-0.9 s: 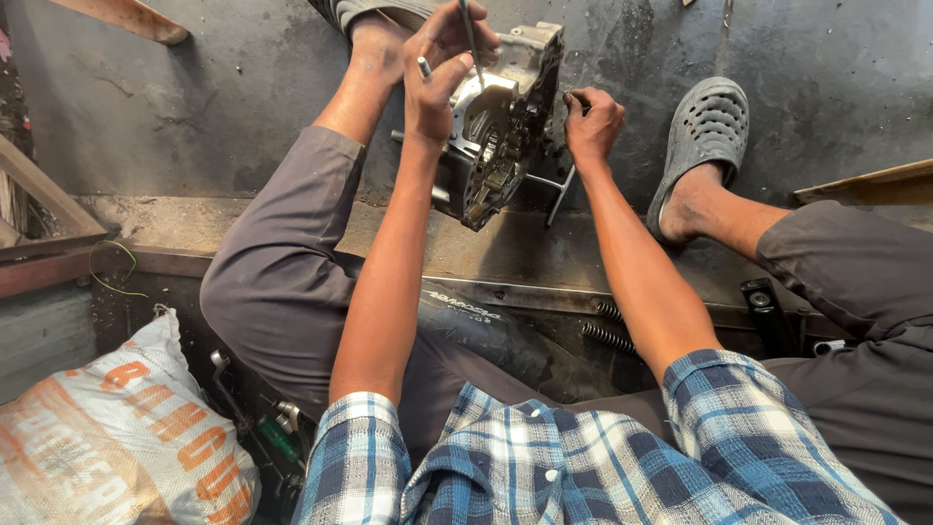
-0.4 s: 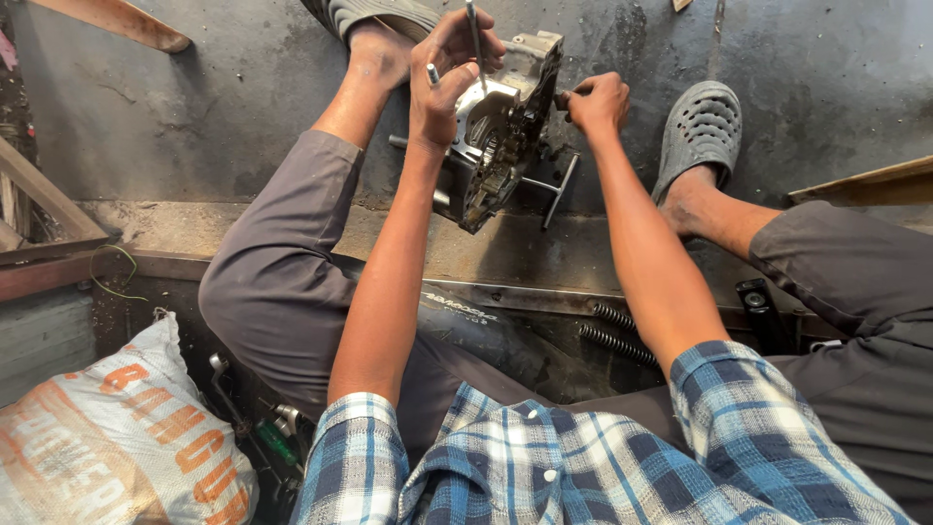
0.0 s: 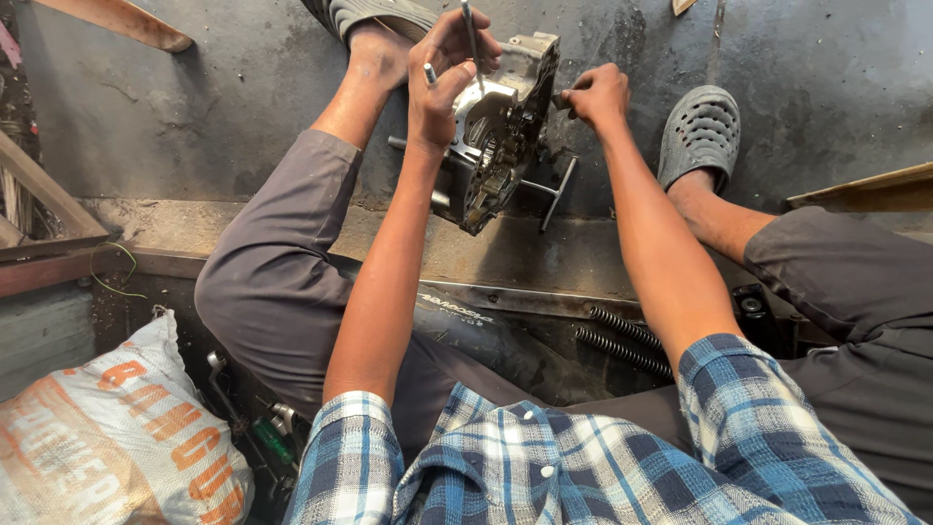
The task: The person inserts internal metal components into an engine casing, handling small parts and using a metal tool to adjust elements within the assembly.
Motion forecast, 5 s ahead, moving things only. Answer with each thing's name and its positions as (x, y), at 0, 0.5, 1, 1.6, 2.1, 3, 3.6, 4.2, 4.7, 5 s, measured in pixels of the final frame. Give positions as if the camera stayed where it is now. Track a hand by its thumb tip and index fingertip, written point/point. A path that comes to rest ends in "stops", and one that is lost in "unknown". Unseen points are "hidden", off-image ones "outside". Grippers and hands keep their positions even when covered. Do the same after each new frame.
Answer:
small flat dark scraper tool: (564, 98) (571, 102) (566, 101) (565, 92) (563, 102) (575, 98) (584, 97) (578, 102) (570, 99) (587, 92)
left hand: (470, 70)/(485, 24) (456, 61)/(470, 13) (452, 64)/(467, 13) (451, 64)/(466, 11) (450, 57)/(468, 10) (457, 59)/(479, 14) stops

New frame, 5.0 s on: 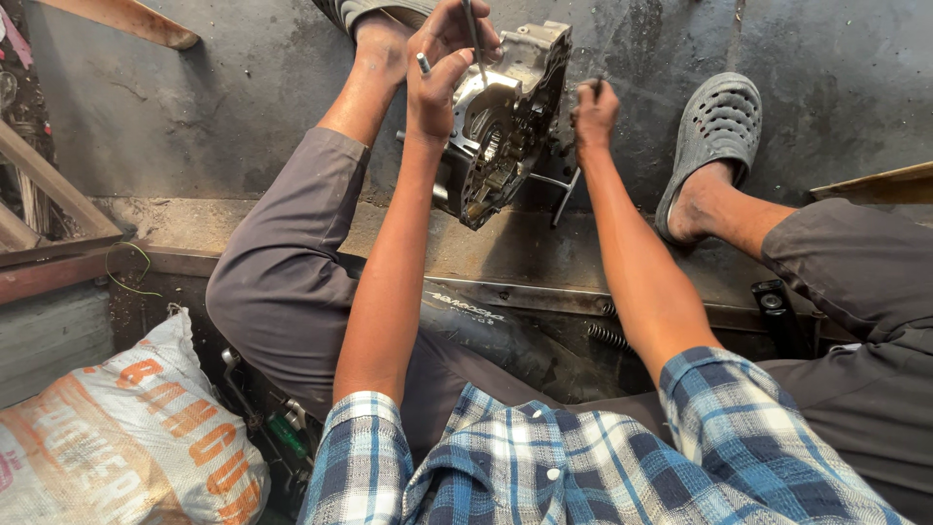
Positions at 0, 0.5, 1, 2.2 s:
small flat dark scraper tool: (596, 89) (569, 112) (569, 114) (569, 105)
left hand: (465, 58)/(484, 14) (447, 53)/(464, 7) (442, 51)/(455, 6) (444, 65)/(462, 15)
right hand: (578, 89)/(580, 92) (560, 115)/(570, 99) (561, 115)/(568, 96) (559, 104)/(563, 90)

